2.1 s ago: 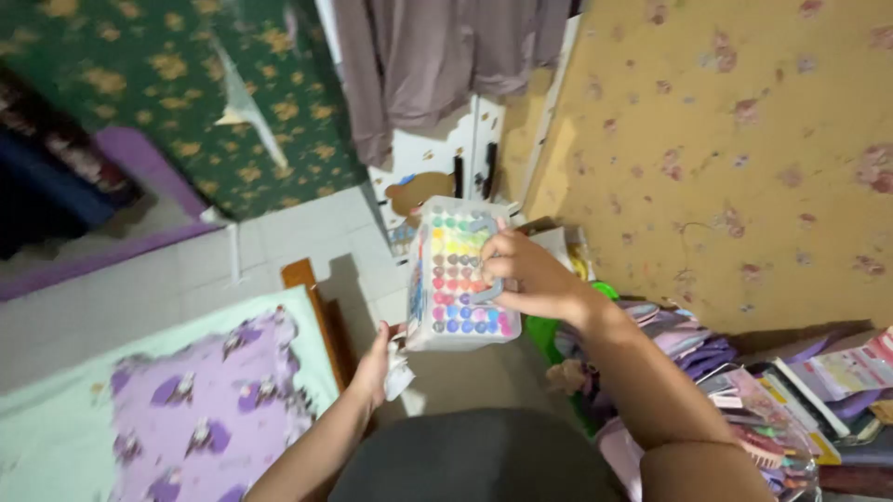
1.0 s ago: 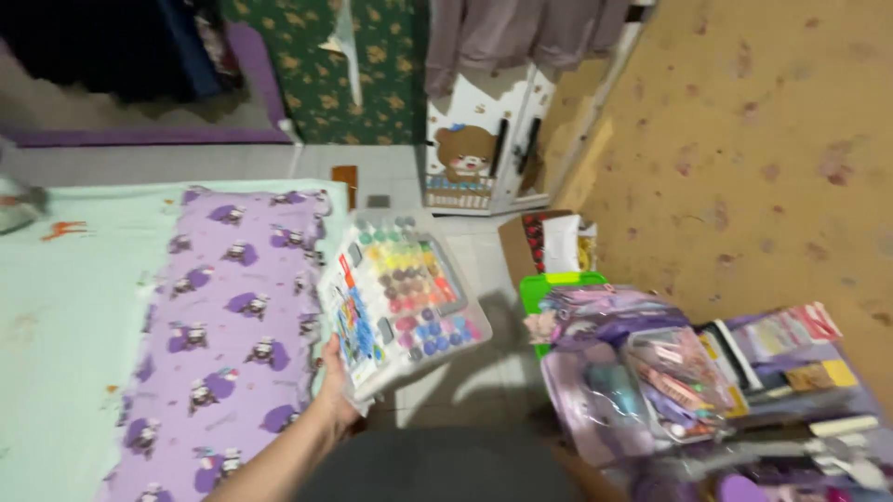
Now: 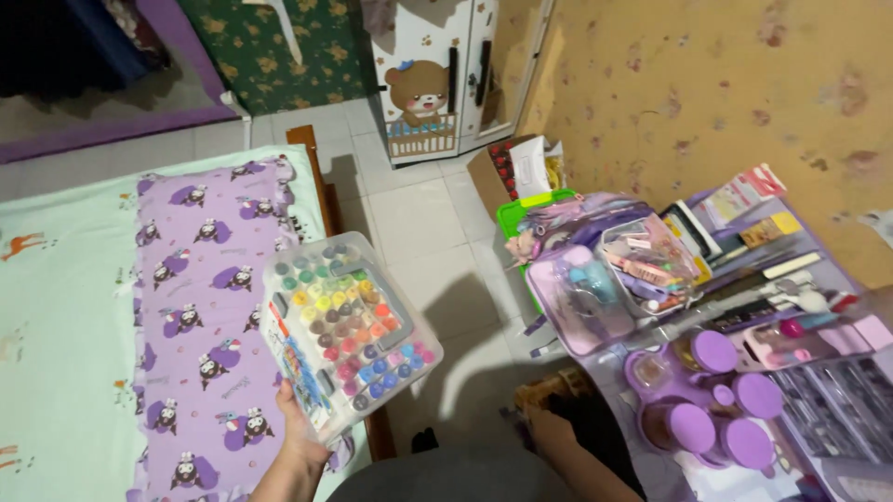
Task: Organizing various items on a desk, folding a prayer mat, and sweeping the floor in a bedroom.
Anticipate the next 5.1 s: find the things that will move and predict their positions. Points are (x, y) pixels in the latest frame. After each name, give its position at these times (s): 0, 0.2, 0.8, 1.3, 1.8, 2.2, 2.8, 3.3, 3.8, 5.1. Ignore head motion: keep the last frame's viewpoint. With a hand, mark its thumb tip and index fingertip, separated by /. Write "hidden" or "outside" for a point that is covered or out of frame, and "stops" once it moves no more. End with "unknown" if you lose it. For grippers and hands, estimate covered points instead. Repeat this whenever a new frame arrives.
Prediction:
clear plastic case of colored markers: (349, 335) (359, 347) (518, 495) outside outside outside outside outside outside outside
small purple and white chair: (537, 425) (538, 426) (551, 457) (561, 481) stops
left hand: (282, 378)/(327, 359) (303, 398)/(344, 371) outside outside outside outside outside outside outside outside
right hand: (529, 429)/(531, 412) (527, 428)/(529, 397) outside/(617, 478) outside outside outside outside outside outside outside

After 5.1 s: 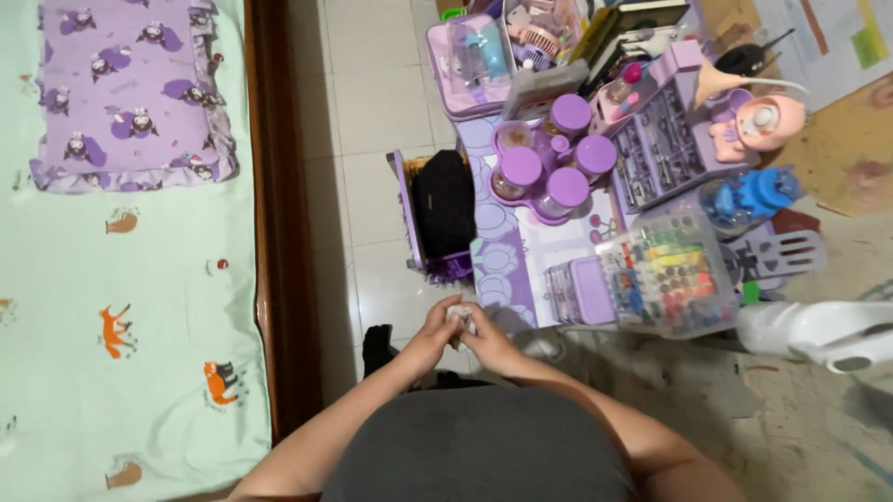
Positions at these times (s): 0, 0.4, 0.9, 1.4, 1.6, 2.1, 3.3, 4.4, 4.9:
black fabric pouch: (444, 204) (444, 204) (444, 204) (435, 206) (428, 206) (460, 230) (507, 274) (511, 283) (509, 283)
purple and gold prayer mat: (435, 254) (435, 254) (435, 254) (435, 254) (435, 254) (435, 254) (421, 232) (424, 242) (383, 223)
small purple and white chair: (413, 213) (413, 213) (404, 218) (404, 219) (397, 221) (387, 235) (380, 328) stops
crumpled white tissue: (459, 317) (436, 309) (469, 251) (456, 230) (451, 219) hidden (547, 318) stops
left hand: (456, 316)/(460, 298) (403, 305)/(407, 286) (413, 279)/(403, 248) (421, 268)/(416, 234) (416, 259)/(412, 248) (413, 259)/(408, 251) (447, 287)/(450, 248) (389, 223)/(378, 202) (316, 190)/(323, 180)
right hand: (455, 333)/(454, 310) (438, 308)/(431, 305) (451, 249)/(479, 246) (443, 234)/(460, 227) (438, 224)/(450, 218) (498, 220)/(502, 208) (541, 299)/(558, 287) stops

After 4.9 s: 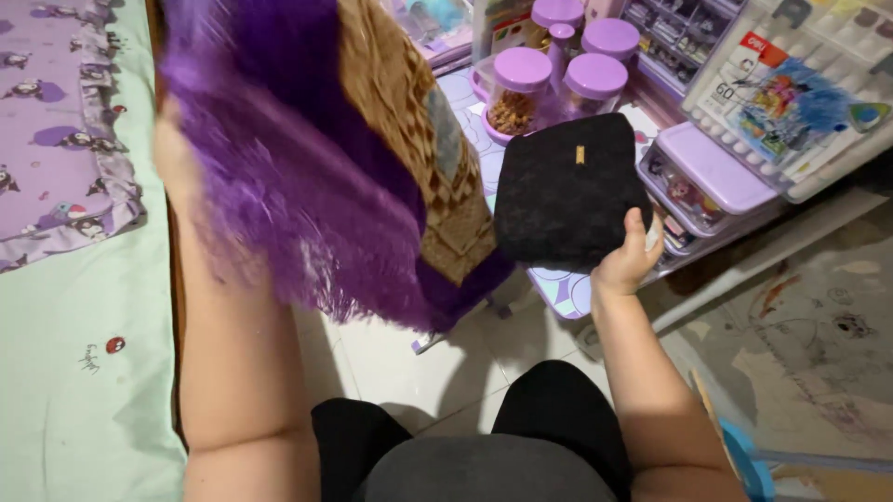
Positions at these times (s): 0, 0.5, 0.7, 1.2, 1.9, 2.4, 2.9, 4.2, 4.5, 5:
black fabric pouch: (572, 192) (574, 190) (572, 192) (576, 190) (558, 206) (558, 206) (558, 206) (558, 206) (558, 206) (575, 210)
purple and gold prayer mat: (342, 153) (239, 148) (279, 146) (173, 195) (218, 117) (131, 180) (288, 247) (398, 171) (395, 187) (412, 191)
small purple and white chair: (453, 328) (453, 328) (453, 328) (453, 328) (453, 328) (453, 328) (453, 328) (442, 267) (438, 267) (466, 280)
crumpled white tissue: (652, 234) (659, 231) (656, 233) (659, 231) hidden hidden (348, 258) (451, 203) (545, 237) (636, 268)
left hand: (214, 108)/(225, 93) (169, 125)/(184, 107) (165, 172)/(179, 154) (106, 161)/(127, 136) (31, 50)/(23, 46) outside (230, 235)/(190, 211) (397, 166)/(373, 153) (396, 184)/(364, 157) (396, 214)/(377, 194)
right hand: (636, 207)/(636, 189) (639, 208)/(641, 189) (637, 211)/(641, 189) (644, 212)/(658, 192) (262, 252)/(320, 152) (333, 151)/(322, 132) (346, 292)/(310, 233) (442, 230)/(464, 159) (515, 246)/(559, 191) (595, 262)/(648, 244)

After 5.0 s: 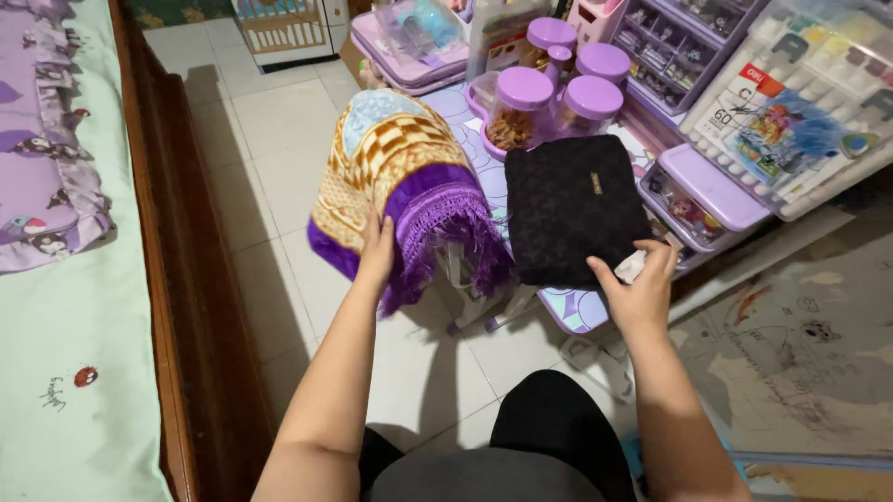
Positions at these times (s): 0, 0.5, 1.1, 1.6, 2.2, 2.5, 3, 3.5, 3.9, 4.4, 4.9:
black fabric pouch: (575, 209) (571, 204) (573, 157) (617, 148) (619, 132) stops
crumpled white tissue: (631, 265) (647, 260) (591, 144) (587, 100) (560, 193) (548, 233) (500, 177) (480, 258) (458, 347) (507, 455) outside
left hand: (390, 215)/(369, 196) (458, 229)/(417, 170) (453, 230)/(407, 176) (446, 225)/(406, 175) (350, 231)/(292, 171) (374, 264)/(332, 210) (449, 235)/(434, 203) (406, 303)/(391, 273) (418, 356)/(393, 277) (412, 483)/(444, 412) outside
right hand: (592, 260)/(641, 242) (600, 249)/(633, 228) (579, 130)/(608, 128) (587, 93)/(608, 89) (531, 283)/(543, 231) (515, 271)/(519, 230) (475, 229)/(481, 183) (572, 311)/(561, 301) (453, 341)/(443, 326) (558, 467)/(542, 449) outside

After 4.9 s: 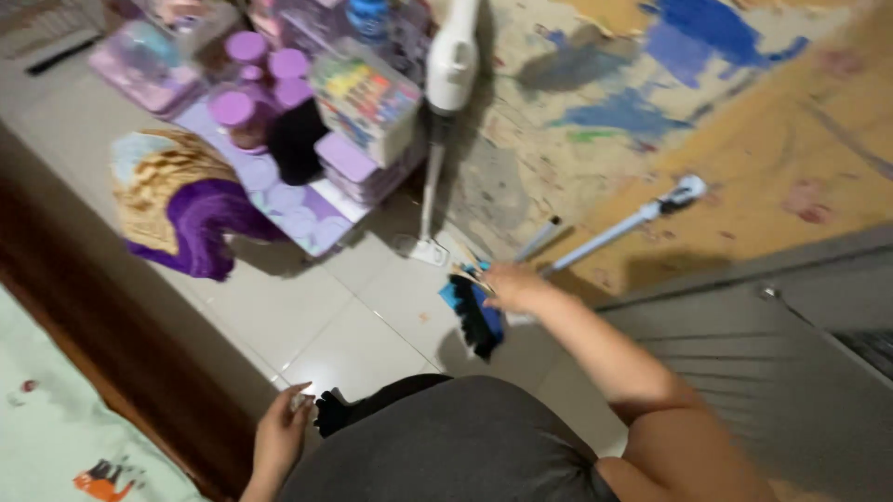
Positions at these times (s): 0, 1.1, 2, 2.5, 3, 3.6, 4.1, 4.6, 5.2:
blue broom with black bristles: (572, 258) (541, 281) (307, 333) (333, 311) (333, 337) (401, 358) (402, 387) (478, 392) (501, 375)
crumpled white tissue: (300, 402) outside outside outside outside outside outside outside outside
left hand: (307, 400)/(307, 385) outside outside outside outside outside outside outside outside/(364, 490)
right hand: (490, 305)/(486, 281) (596, 248)/(601, 236) (343, 349)/(359, 350) (366, 311)/(370, 319) (402, 349)/(407, 345) (462, 403)/(477, 418) (496, 455)/(515, 457) (564, 438)/(584, 441) (617, 411)/(635, 409)

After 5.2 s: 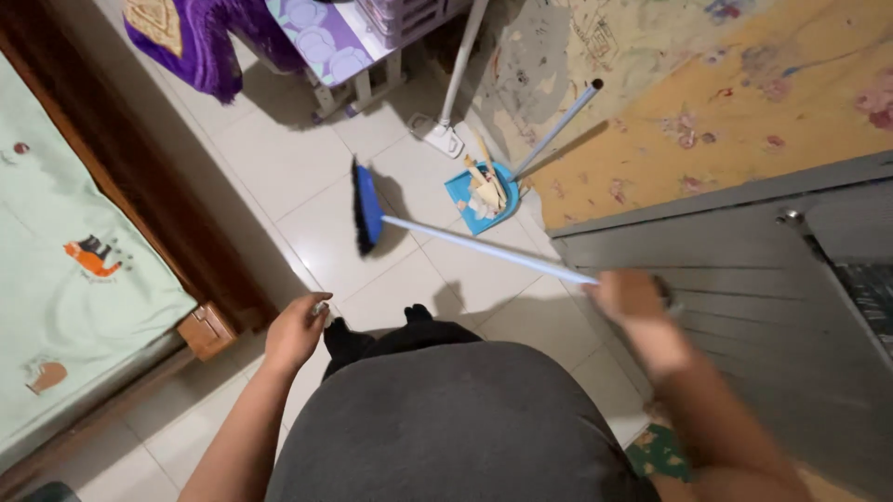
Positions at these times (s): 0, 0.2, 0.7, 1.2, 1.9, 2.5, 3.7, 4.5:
purple and gold prayer mat: (202, 39) (202, 39) (202, 39) (202, 39) (202, 39) (202, 39) (207, 15) (199, 8)
blue broom with black bristles: (481, 247) (499, 271) (556, 229) (460, 241) (484, 118) (506, 70) (457, 70) (457, 70)
crumpled white tissue: (320, 310) (330, 320) (338, 320) (299, 325) (123, 253) (158, 106) hidden hidden
left hand: (325, 312)/(325, 300) (334, 321)/(333, 306) (343, 320)/(342, 308) (303, 330)/(301, 314) (134, 254)/(132, 240) (169, 108)/(166, 93) (21, 28)/(44, 39) outside/(20, 40)
right hand: (583, 291)/(601, 295) (590, 297)/(604, 298) (656, 275)/(673, 280) (543, 255)/(555, 250) (564, 38)/(568, 37) outside (234, 20)/(241, 66) outside/(210, 23)

